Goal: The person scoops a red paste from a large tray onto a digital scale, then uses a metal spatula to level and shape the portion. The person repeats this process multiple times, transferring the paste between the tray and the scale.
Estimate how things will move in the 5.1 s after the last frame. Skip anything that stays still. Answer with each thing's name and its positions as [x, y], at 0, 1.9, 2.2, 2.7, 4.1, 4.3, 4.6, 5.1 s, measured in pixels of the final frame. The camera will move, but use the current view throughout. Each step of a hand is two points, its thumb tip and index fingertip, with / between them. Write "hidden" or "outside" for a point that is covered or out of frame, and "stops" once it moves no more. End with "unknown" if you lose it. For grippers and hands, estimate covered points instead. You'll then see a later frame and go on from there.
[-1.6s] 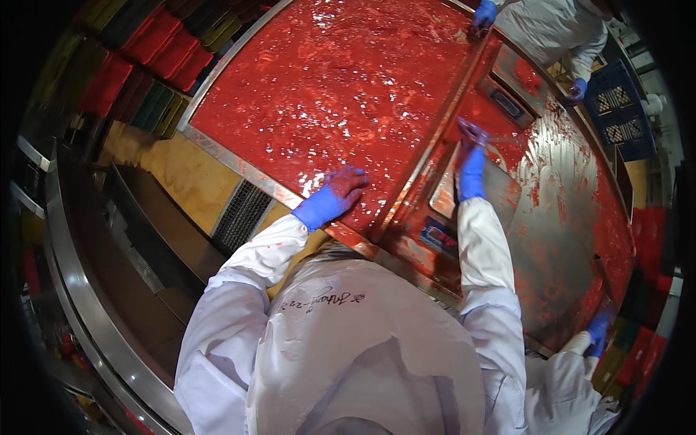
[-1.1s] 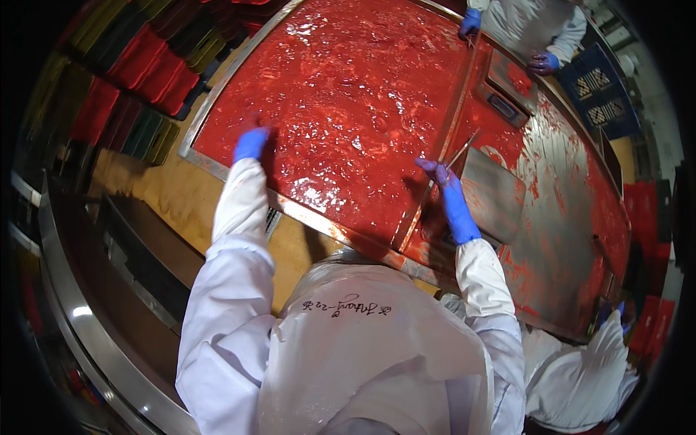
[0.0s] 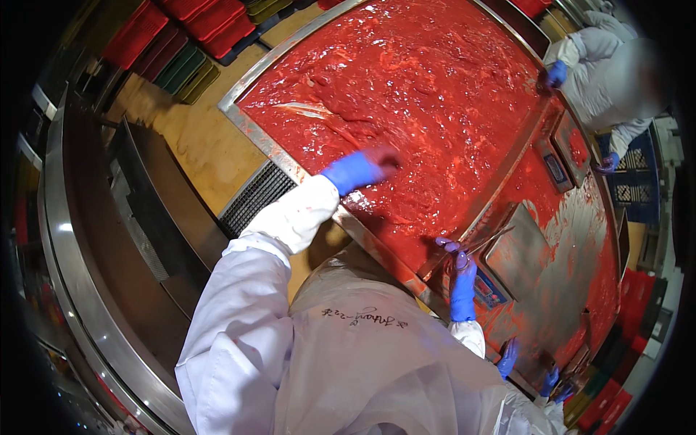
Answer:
metal scissors: [485, 239] [503, 330] [504, 308] [459, 226] [540, 276] [544, 289] [553, 297] [567, 304]
portion of red paste: hidden hidden hidden hidden [498, 281] [502, 293] [511, 292] [536, 290]
left hand: [393, 173]/[399, 163] [409, 221]/[428, 210] [394, 129]/[407, 124] [304, 149]/[299, 130] [413, 223]/[429, 206] [422, 214]/[429, 196] [421, 230]/[427, 216] [536, 223]/[541, 213]
right hand: [459, 254]/[447, 250] [481, 334]/[473, 325] [482, 313]/[471, 303] [443, 237]/[430, 239] [527, 283]/[510, 264] [530, 296]/[515, 282] [541, 301]/[527, 286] [564, 302]/[556, 283]

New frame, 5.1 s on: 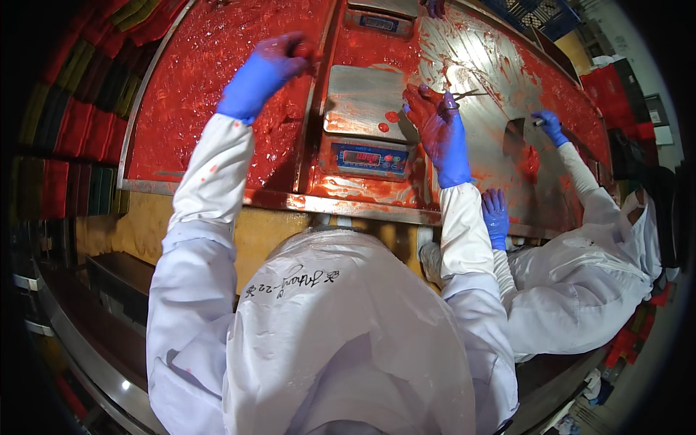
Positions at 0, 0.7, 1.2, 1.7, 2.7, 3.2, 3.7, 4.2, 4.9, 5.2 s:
metal scissors: [461, 96] [425, 81] [439, 98] [451, 108] [429, 99] [443, 94] [453, 108] [448, 144] [472, 113] [480, 136]
portion of red paste: [424, 117] [384, 108] stops
left hand: [307, 59]/[311, 50] [258, 148]/[264, 135] [255, 169]/[254, 164] [274, 137]/[273, 139] [198, 143]/[195, 141] [300, 118]/[298, 105] [272, 109]/[267, 92] [283, 128]/[282, 123] [377, 85]/[387, 84] [274, 126]/[275, 121]
right hand: [452, 95]/[423, 89] [408, 88]/[386, 93] [421, 107]/[399, 108] [433, 117]/[410, 114] [415, 108]/[394, 110] [421, 106]/[403, 108] [435, 113]/[416, 111] [434, 146]/[418, 148] [454, 112]/[435, 110] [461, 139]/[444, 137]

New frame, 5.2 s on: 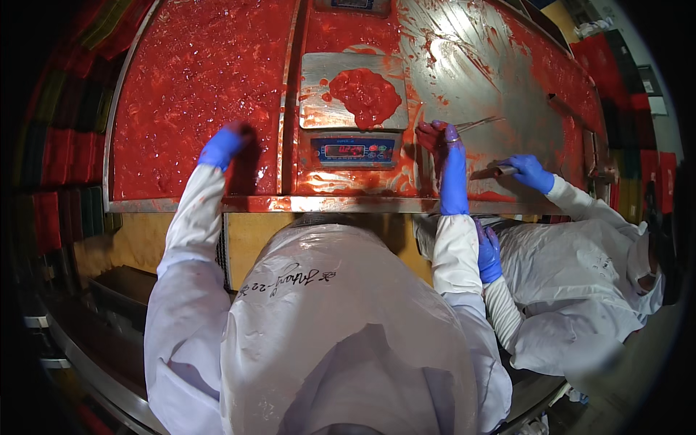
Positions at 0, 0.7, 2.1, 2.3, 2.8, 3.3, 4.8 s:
metal scissors: [474, 124] [407, 65] hidden [462, 100] [482, 108] [476, 79] [442, 84]
portion of red paste: [364, 96] [362, 96] [369, 102] [373, 102] [455, 126] [455, 135] [455, 135]
left hand: [253, 125]/[255, 119] [340, 72]/[335, 69] [337, 97]/[324, 59] [338, 138]/[335, 82] [410, 122]/[405, 119] [194, 155]/[192, 154] [258, 121]/[256, 119]
right hand: [454, 128]/[434, 125] [391, 73]/[374, 86] [407, 70]/[384, 79] [454, 103]/[431, 95] [473, 109]/[459, 106] [460, 78]/[454, 79] [424, 96]/[411, 95]

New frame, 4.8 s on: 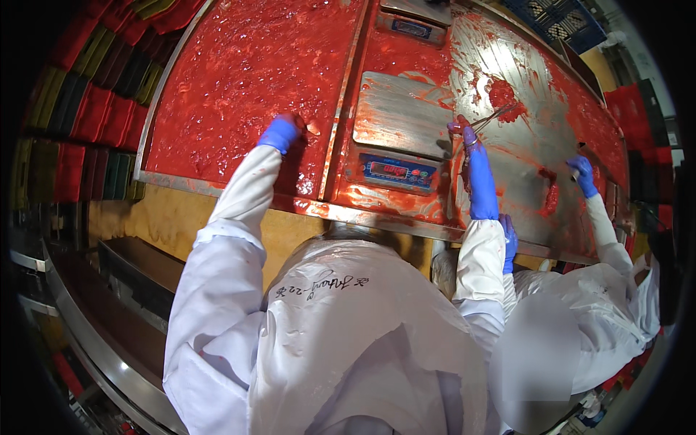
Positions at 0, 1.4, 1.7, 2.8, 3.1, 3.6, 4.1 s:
metal scissors: [486, 120] [506, 116] [491, 114] [496, 147] [541, 170] [521, 131] [505, 133]
portion of red paste: hidden [428, 113] [428, 113] [470, 149] [501, 171] stops
left hand: [305, 126]/[302, 124] [323, 87]/[317, 75] [343, 138]/[344, 126] [460, 173]/[461, 156] [388, 112]/[391, 94] [250, 110]/[244, 99] [296, 181]/[301, 168]
right hand: [470, 129]/[456, 126] [493, 124]/[475, 123] [482, 122]/[459, 122] [494, 151]/[477, 132] [537, 166]/[525, 155] [516, 131]/[499, 124] [496, 136]/[481, 133]

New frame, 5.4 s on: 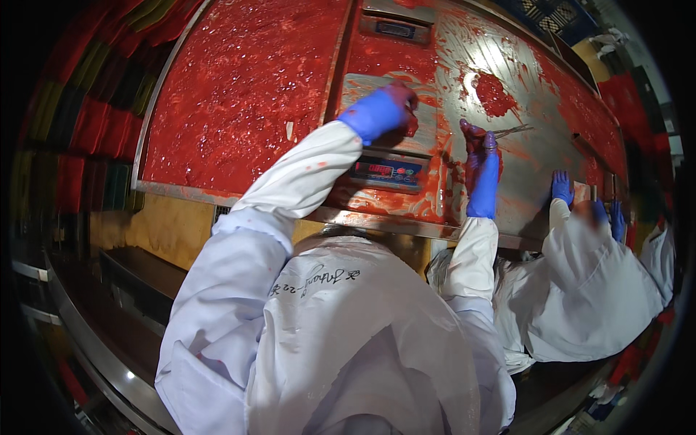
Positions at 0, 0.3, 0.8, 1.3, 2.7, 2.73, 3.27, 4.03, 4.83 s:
metal scissors: [505, 132] [500, 143] [484, 118] [502, 140] [497, 142] [498, 144] [485, 142] [469, 142] [488, 160]
portion of red paste: [408, 117] [392, 116] stops
left hand: [411, 115]/[413, 106] [297, 152]/[298, 149] [286, 194]/[303, 195] [323, 97]/[333, 91] [363, 100]/[364, 93] [351, 96]/[353, 90] [305, 143]/[304, 135] [290, 161]/[291, 153] [302, 120]/[301, 117]
right hand: [492, 136]/[473, 130] [489, 147]/[474, 142] [470, 128]/[450, 124] [486, 146]/[469, 141] [483, 149]/[463, 144] [484, 151]/[463, 147] [470, 150]/[453, 150] [463, 149]/[443, 147] [475, 166]/[457, 162]

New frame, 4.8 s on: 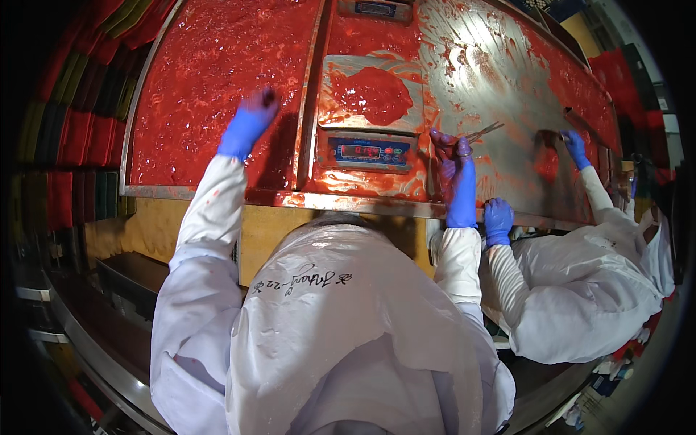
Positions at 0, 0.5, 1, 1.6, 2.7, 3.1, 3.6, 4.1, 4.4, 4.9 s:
metal scissors: [478, 134] [452, 107] [463, 113] [445, 69] [492, 118] [502, 131] [453, 59] [471, 130] [412, 81] [407, 37]
portion of red paste: [374, 95] [374, 95] [374, 95] [374, 95] [470, 149] [471, 150] hidden hidden hidden hidden
left hand: [282, 108]/[281, 104] [279, 180]/[288, 176] [337, 90]/[348, 85] [347, 91]/[326, 75] [439, 134]/[441, 123] [354, 87]/[352, 77] [316, 76]/[329, 85] [261, 128]/[252, 116] [280, 137]/[273, 122] [209, 189]/[203, 180]
right hand: [465, 141]/[446, 138] [443, 119]/[423, 119] [452, 126]/[432, 126] [446, 84]/[422, 85] [499, 130]/[486, 127] [481, 132]/[480, 130] [441, 67]/[432, 70] [461, 128]/[458, 129] [397, 77]/[379, 71] [386, 37]/[373, 37]

